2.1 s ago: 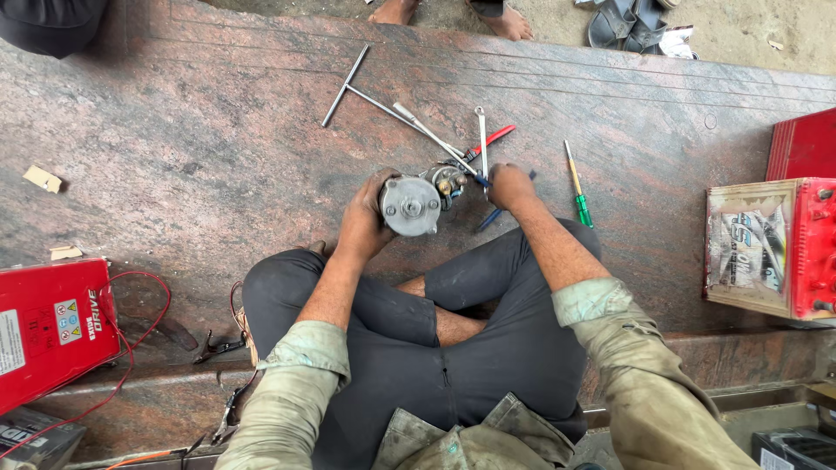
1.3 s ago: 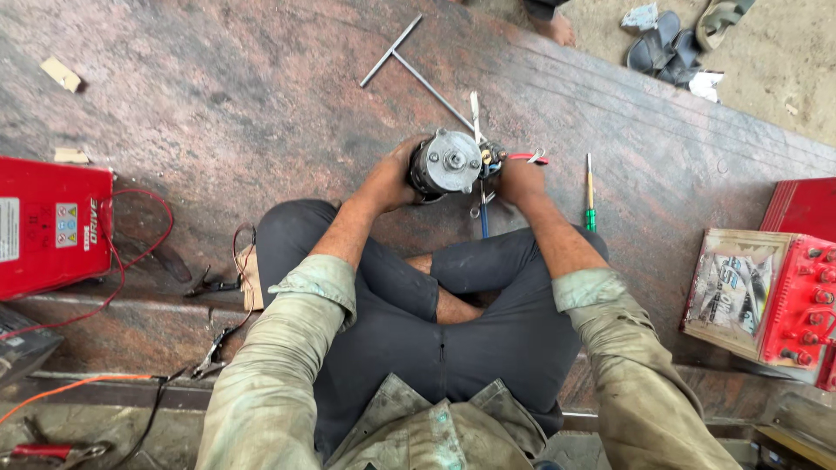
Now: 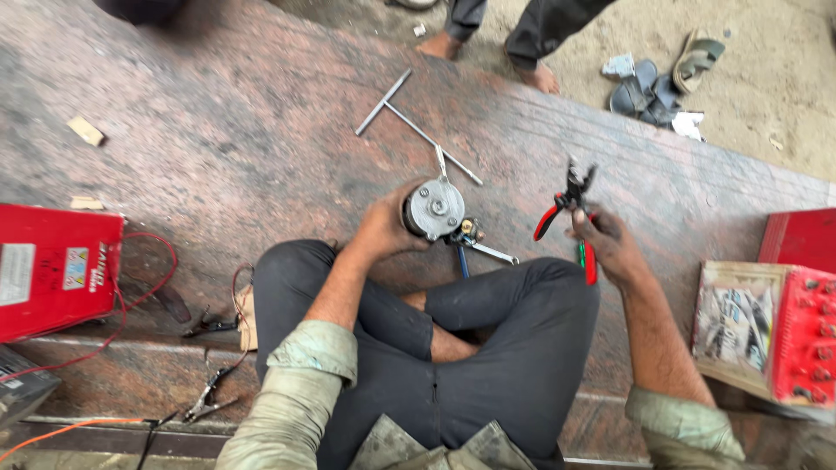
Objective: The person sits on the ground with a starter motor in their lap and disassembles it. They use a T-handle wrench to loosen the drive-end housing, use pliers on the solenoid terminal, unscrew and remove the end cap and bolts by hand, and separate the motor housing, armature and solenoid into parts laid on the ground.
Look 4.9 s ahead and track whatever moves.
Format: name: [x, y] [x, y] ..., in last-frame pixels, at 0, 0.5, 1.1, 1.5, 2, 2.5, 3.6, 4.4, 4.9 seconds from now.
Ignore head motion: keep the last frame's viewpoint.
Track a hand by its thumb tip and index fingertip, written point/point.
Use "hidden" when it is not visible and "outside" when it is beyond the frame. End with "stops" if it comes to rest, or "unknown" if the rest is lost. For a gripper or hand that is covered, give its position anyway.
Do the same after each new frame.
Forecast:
starter motor: [435, 211] [433, 212] [425, 157] [425, 164] [423, 167] [423, 167] [423, 167] [423, 167] [433, 156]
red-handled pliers: [572, 209] [584, 221] [711, 314] [720, 438] [693, 366] [667, 294] hidden [485, 128] [546, 31]
left hand: [425, 248]/[425, 182] [438, 247]/[406, 189] [443, 191]/[387, 150] [408, 216]/[384, 176] [485, 392]/[519, 356] [575, 247]/[593, 221] [337, 376]/[331, 379] [288, 265]/[272, 266] [447, 186]/[398, 135]
right hand: [577, 215]/[570, 212] [579, 228]/[576, 220] [712, 320]/[714, 307] [702, 433]/[722, 412] [461, 318]/[452, 253] [644, 314]/[672, 313] [542, 172]/[534, 159] [502, 135]/[494, 117] [555, 62]/[551, 39]

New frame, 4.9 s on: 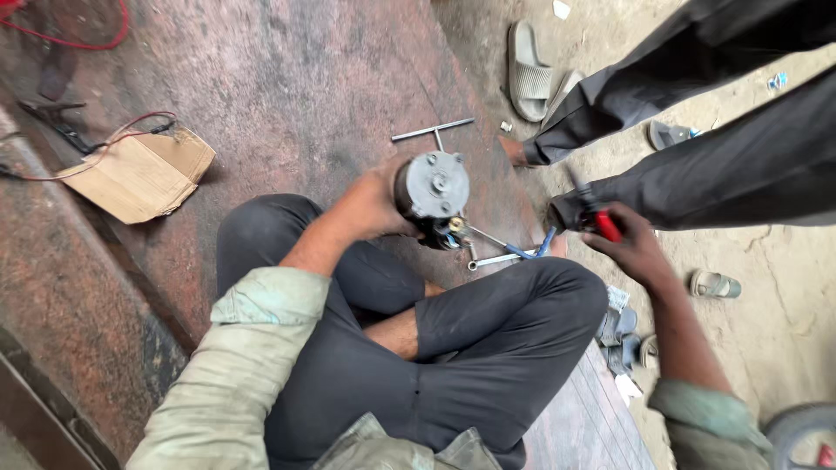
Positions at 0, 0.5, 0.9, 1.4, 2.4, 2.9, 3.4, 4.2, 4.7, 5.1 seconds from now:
starter motor: [432, 196] [440, 217] [437, 219] [434, 205] [431, 206] [428, 207] [428, 206] [440, 202] [440, 206] [442, 211]
red-handled pliers: [593, 213] [557, 206] [524, 236] [508, 206] [512, 211] [509, 207] [508, 213] [506, 265] [527, 259] [540, 244]
left hand: [418, 237]/[420, 157] [415, 263]/[429, 184] [407, 266]/[438, 184] [455, 255]/[463, 181] [470, 236]/[465, 198] [470, 237]/[463, 203] [472, 234]/[463, 199] [464, 210]/[436, 212] [472, 230]/[438, 176] [472, 247]/[448, 172]
right hand: [583, 237]/[594, 219] [536, 250]/[538, 220] [554, 259]/[541, 238] [545, 220]/[521, 200] [550, 220]/[532, 197] [549, 191]/[510, 159] [533, 195]/[516, 174] [533, 308]/[495, 268] [554, 306]/[514, 267] [551, 280]/[543, 257]

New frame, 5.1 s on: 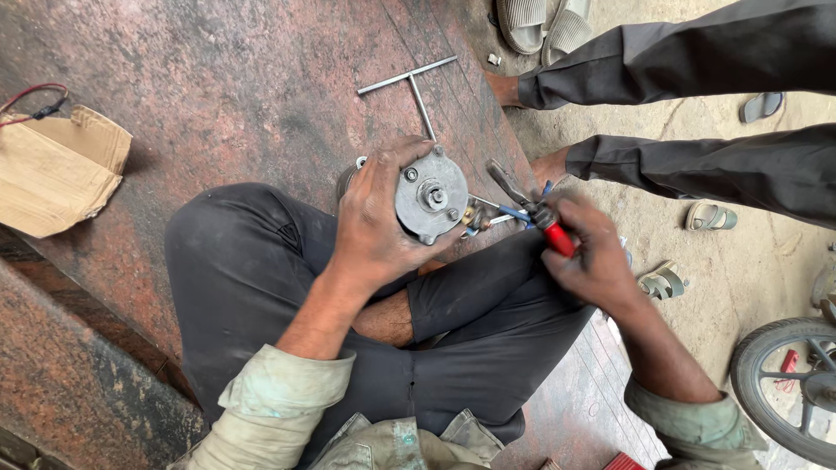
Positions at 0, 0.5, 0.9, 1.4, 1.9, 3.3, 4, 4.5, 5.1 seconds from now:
starter motor: [423, 197] [428, 200] [431, 201] [428, 198] [409, 185] [417, 192] stops
red-handled pliers: [538, 213] [521, 193] [517, 206] [548, 213] [470, 135] [446, 140] hidden hidden [496, 175]
silver T-handle wrench: [422, 108] [422, 108] [422, 108] [422, 108] [422, 108] [422, 108] [420, 103] [421, 96] [697, 84]
small metal retaining clip: hidden hidden hidden [440, 200] [425, 194] hidden hidden [327, 172] [327, 172]
left hand: [462, 231]/[427, 146] [473, 219]/[420, 152] [474, 224]/[421, 156] [468, 217]/[426, 202] [445, 203]/[422, 213] [450, 205]/[450, 190] [312, 141]/[302, 129] [350, 122]/[340, 113] [404, 156]/[422, 143]
right hand: [551, 252]/[542, 228] [558, 219]/[539, 191] [549, 244]/[539, 214] [555, 255]/[541, 220] [480, 162]/[490, 152] [457, 179]/[465, 165] [427, 118]/[426, 93] [425, 128]/[434, 109] [681, 81]/[766, 28]

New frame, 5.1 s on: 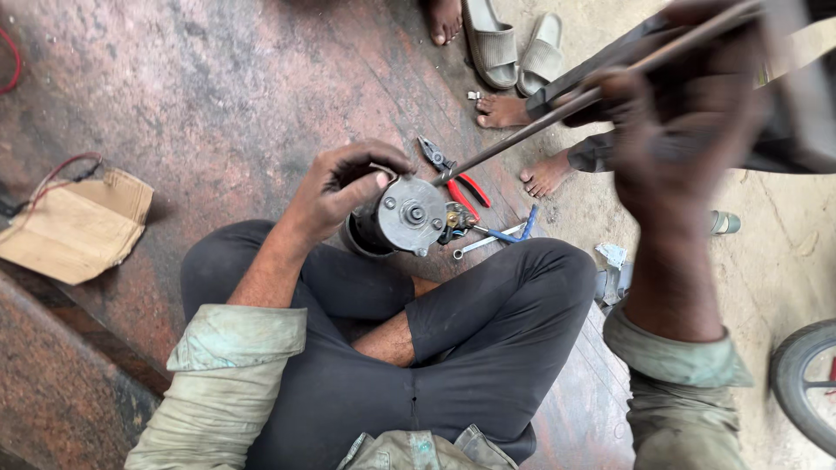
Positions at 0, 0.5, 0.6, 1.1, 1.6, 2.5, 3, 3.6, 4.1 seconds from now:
starter motor: [398, 217] [402, 218] [401, 219] [401, 216] [407, 218] [410, 214] [417, 212] [412, 219] [408, 218]
silver T-handle wrench: [607, 89] [588, 96] hidden hidden hidden hidden [699, 154] [614, 184] [621, 135]
left hand: [386, 181]/[402, 169] [390, 203]/[400, 187] [391, 206]/[398, 191] [389, 208]/[398, 196] [429, 262]/[428, 197] [431, 245]/[414, 195] [444, 243]/[423, 172] [394, 220]/[412, 184] [393, 210]/[394, 184]
right hand: [612, 91]/[671, 40] [540, 107]/[659, 14] [511, 116]/[640, 22] [569, 63]/outside [587, 77]/outside [639, 19]/[538, 66] [541, 106]/[490, 59] [560, 65]/[498, 21] [516, 82]/[506, 29]

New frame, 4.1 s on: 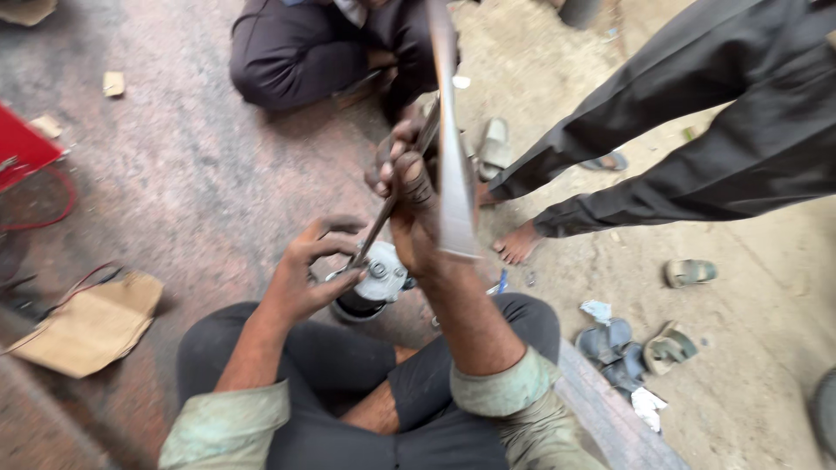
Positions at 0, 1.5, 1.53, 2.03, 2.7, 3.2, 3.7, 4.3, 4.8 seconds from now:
silver T-handle wrench: [408, 170] [520, 163] [518, 165] [511, 191] [504, 197] [474, 214] [443, 229] [479, 196] [474, 200]
left hand: [364, 277]/[362, 255] [367, 271]/[362, 260] [365, 268]/[360, 257] [299, 268]/[296, 261] [341, 249]/[342, 243] [361, 270]/[360, 272] [355, 271]/[362, 241] [291, 260]/[295, 259] [290, 262]/[293, 264]
right hand: [414, 162]/[408, 133] [596, 145]/[546, 139] [594, 147]/[544, 141] [596, 150]/[548, 148] [597, 147]/[550, 150] [567, 171]/[522, 182] [520, 149]/[476, 171] [613, 114]/[543, 139] [611, 110]/[523, 167]

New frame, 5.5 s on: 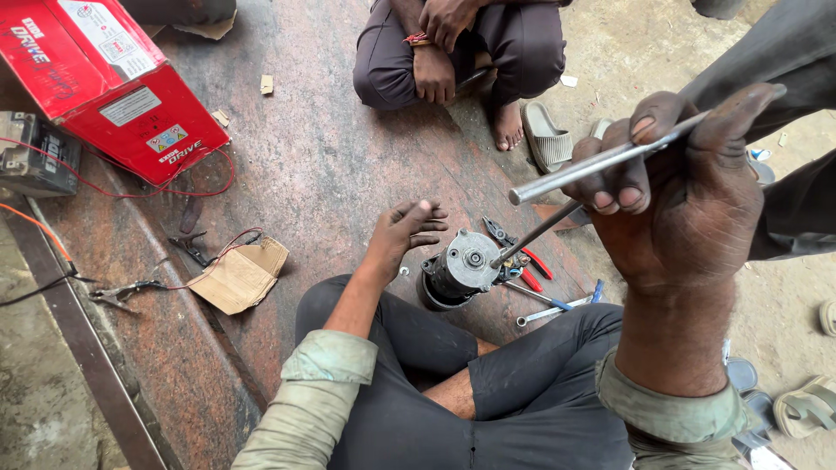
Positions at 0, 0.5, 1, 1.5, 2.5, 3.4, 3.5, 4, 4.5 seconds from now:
starter motor: [460, 269] [460, 269] [459, 272] [463, 268] [476, 261] stops
silver T-handle wrench: [581, 198] [570, 207] [579, 209] [598, 226] [595, 202] [589, 201] [590, 199] [592, 200] [716, 192]
left hand: [424, 205]/[437, 208] [416, 199]/[448, 201] [436, 214]/[454, 209] [470, 267]/[475, 223] [505, 269]/[498, 255] [503, 270]/[493, 257] [502, 274]/[499, 246] [502, 273]/[497, 256] [503, 269]/[492, 256]
right hand: [765, 100]/[650, 167] [754, 90]/[661, 180] [736, 76]/[657, 189] [576, 175]/[596, 196] [604, 216]/[599, 189] [616, 212]/[606, 179] [629, 197]/[584, 187] [656, 193]/[594, 186] [825, 186]/[736, 187]

